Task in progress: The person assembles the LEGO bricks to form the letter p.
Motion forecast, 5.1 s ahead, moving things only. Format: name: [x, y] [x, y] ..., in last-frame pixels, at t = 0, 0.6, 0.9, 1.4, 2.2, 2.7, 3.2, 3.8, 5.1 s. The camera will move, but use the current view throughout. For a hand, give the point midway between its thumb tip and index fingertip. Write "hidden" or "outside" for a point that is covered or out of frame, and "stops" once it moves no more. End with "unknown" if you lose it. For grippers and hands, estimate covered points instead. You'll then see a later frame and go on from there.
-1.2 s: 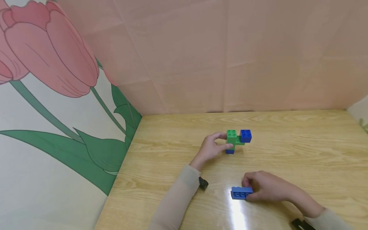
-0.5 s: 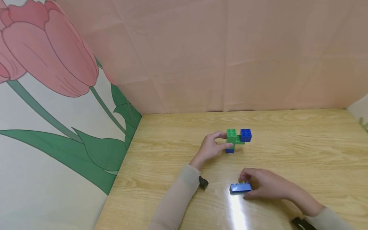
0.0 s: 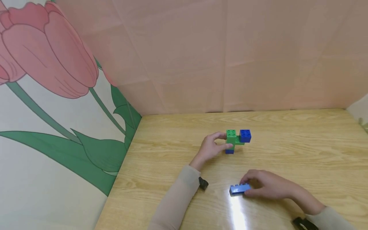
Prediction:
light blue long LEGO brick: [240, 189] [241, 182] [240, 173] [239, 154] [236, 132] stops
right hand: [250, 189] [252, 184] [252, 177] [252, 157] [248, 136] [247, 133] [245, 129] [245, 130] [243, 132]

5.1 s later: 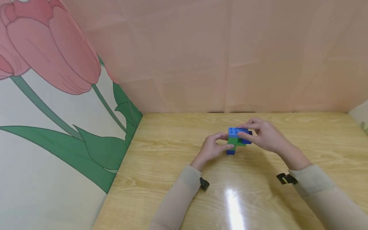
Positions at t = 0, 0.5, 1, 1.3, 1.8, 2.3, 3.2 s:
right hand: [246, 132] [245, 130] [255, 134] [256, 137] [256, 134] [252, 133] [247, 139]

